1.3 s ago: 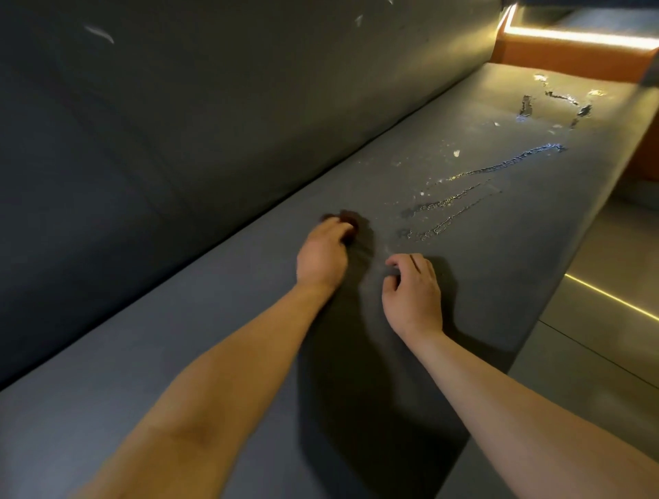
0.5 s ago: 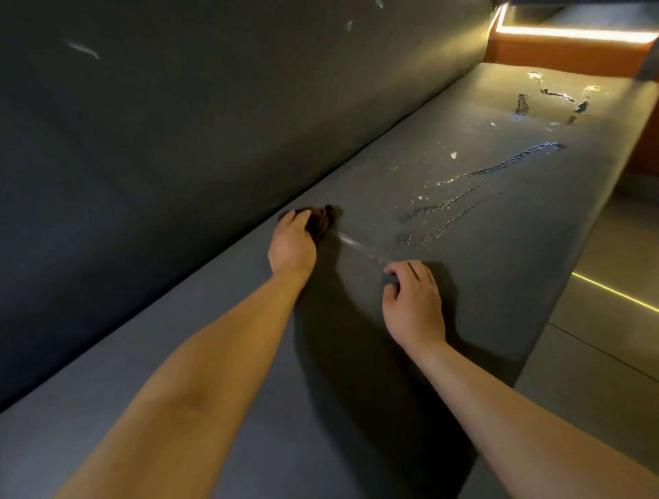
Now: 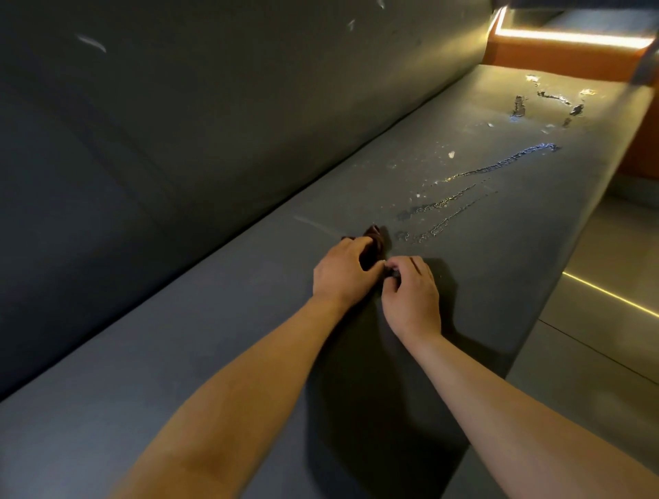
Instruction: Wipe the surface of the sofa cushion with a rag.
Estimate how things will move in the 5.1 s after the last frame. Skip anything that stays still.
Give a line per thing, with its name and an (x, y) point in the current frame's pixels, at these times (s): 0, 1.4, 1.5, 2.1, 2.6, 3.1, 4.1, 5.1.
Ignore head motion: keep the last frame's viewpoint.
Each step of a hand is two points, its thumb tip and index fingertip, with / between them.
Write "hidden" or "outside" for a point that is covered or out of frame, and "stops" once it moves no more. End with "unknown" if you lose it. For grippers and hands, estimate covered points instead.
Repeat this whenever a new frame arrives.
dark reddish-brown rag: (370, 245) (325, 214) (355, 229) (326, 217) (389, 249) (374, 245) (363, 268) (435, 263)
left hand: (383, 258)/(369, 235) (324, 223)/(322, 212) (353, 238)/(354, 225) (324, 226)/(323, 210) (389, 261)/(389, 245) (369, 259)/(371, 240) (364, 281)/(360, 263) (437, 279)/(436, 260)
right hand: (392, 277)/(387, 264) (387, 279)/(382, 267) (388, 279)/(382, 269) (389, 277)/(383, 278) (407, 276)/(397, 285) (448, 305)/(441, 295) (465, 327)/(453, 312) (519, 328)/(513, 309)

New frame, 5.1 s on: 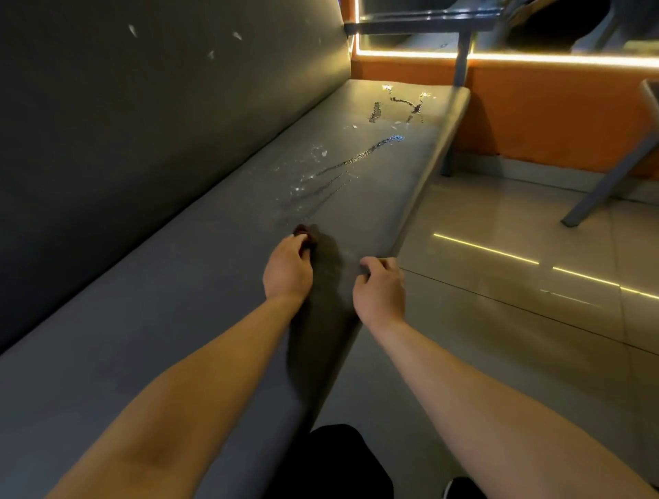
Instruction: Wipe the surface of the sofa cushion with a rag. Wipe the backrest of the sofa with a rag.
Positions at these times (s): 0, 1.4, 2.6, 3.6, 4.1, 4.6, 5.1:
dark reddish-brown rag: (303, 237) (163, 301) hidden outside outside hidden outside
left hand: (305, 248)/(305, 235) (145, 301)/(164, 301) unknown
right hand: (366, 271)/(363, 259) (167, 289)/(163, 278) unknown

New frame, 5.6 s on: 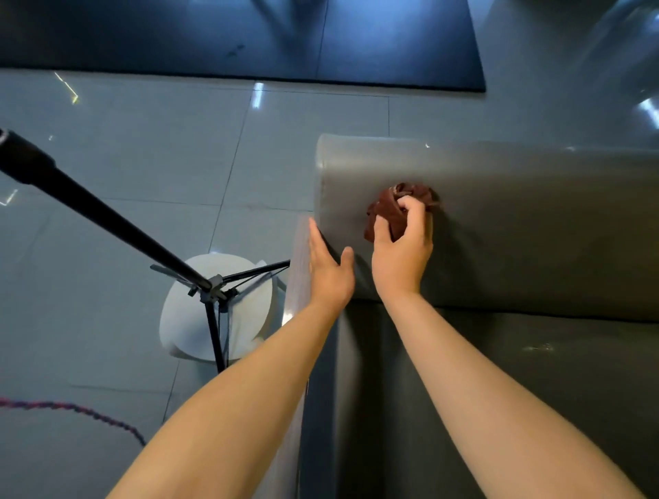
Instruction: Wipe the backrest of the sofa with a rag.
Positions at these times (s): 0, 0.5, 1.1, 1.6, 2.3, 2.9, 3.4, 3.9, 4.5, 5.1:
dark reddish-brown rag: (397, 206) (397, 219) (378, 227) (362, 193) (347, 205) (339, 207) (352, 226) (344, 241) (343, 279) (348, 280)
left hand: (349, 251)/(311, 218) (341, 274)/(314, 240) (333, 290)/(315, 244) (333, 274)/(320, 229) (326, 226)/(315, 195) (323, 237)/(329, 209) (332, 265)/(321, 236) (334, 290)/(323, 255) (321, 305)/(319, 267) (347, 305)/(338, 277)
right hand: (387, 217)/(397, 202) (385, 227)/(394, 216) (370, 234)/(377, 219) (358, 204)/(362, 189) (346, 207)/(347, 186) (332, 223)/(327, 209) (361, 218)/(373, 213) (342, 245)/(349, 242) (340, 286)/(349, 274) (349, 280)/(351, 278)

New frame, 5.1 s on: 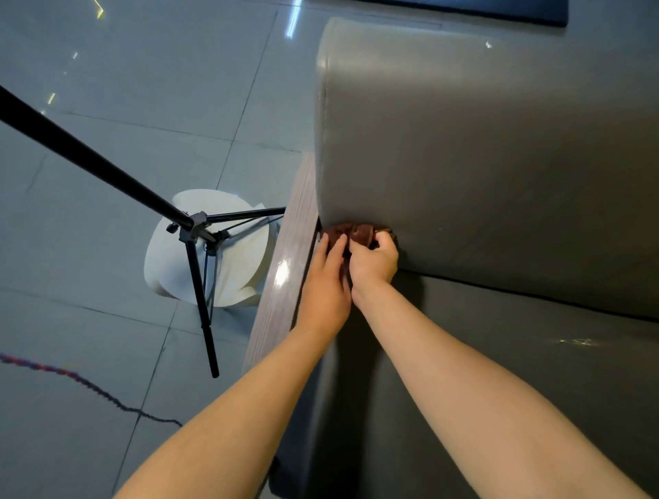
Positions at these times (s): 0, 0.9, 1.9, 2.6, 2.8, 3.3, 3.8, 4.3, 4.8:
dark reddish-brown rag: (353, 237) (362, 256) (416, 248) (415, 252) (445, 260) (371, 243) (386, 46) (510, 42) (454, 23)
left hand: (346, 267)/(341, 232) (371, 259)/(359, 250) (395, 281)/(376, 222) (377, 285)/(369, 233) (381, 286)/(374, 236) (384, 242)/(364, 228) (394, 121)/(403, 33) (517, 95)/(545, 37) (462, 64)/(471, 19)
right hand: (353, 237)/(357, 235) (391, 256)/(385, 251) (427, 244)/(436, 244) (427, 250)/(438, 253) (451, 267)/(462, 265) (393, 232)/(386, 233) (516, 69)/(506, 47) (576, 77)/(549, 41) (558, 94)/(546, 35)

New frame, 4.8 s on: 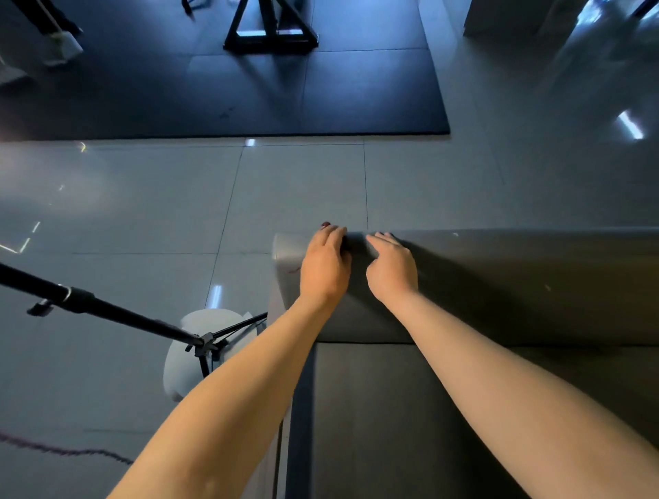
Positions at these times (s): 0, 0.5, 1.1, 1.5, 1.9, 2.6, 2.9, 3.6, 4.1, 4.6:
dark reddish-brown rag: (332, 235) (317, 233) (330, 236) (326, 231) (341, 230) (358, 236) (296, 244) (372, 258) (433, 233) (467, 232)
left hand: (339, 252)/(340, 230) (324, 251)/(328, 231) (326, 258)/(339, 242) (331, 249)/(334, 229) (337, 252)/(348, 236) (352, 247)/(361, 235) (289, 252)/(298, 237) (366, 245)/(381, 228) (397, 253)/(393, 230) (395, 252)/(393, 230)
right hand: (384, 260)/(375, 232) (381, 260)/(373, 240) (386, 260)/(375, 232) (384, 261)/(376, 231) (386, 259)/(375, 231) (387, 260)/(374, 232) (368, 267)/(371, 242) (377, 243)/(372, 232) (424, 228)/(434, 226) (466, 251)/(466, 233)

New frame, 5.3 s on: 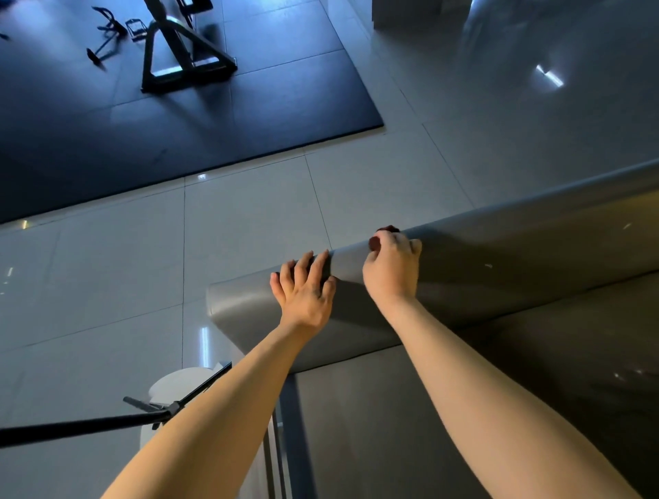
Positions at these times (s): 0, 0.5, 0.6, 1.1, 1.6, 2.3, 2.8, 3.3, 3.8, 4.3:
dark reddish-brown rag: (383, 239) (399, 237) (371, 241) (389, 237) (383, 239) (383, 278) (349, 328) (322, 317) (358, 316) (373, 307)
left hand: (329, 278)/(325, 251) (328, 277)/(324, 253) (328, 277)/(324, 253) (327, 277)/(325, 252) (328, 277)/(324, 252) (324, 296)/(322, 262) (334, 351)/(327, 324) (329, 317)/(310, 308) (364, 317)/(351, 312) (381, 297)/(372, 300)
right hand: (376, 251)/(377, 241) (397, 252)/(396, 240) (371, 252)/(366, 245) (386, 250)/(384, 240) (382, 259)/(380, 240) (375, 278)/(393, 264) (351, 317)/(362, 311) (367, 305)/(364, 304) (380, 301)/(375, 306) (400, 295)/(394, 302)

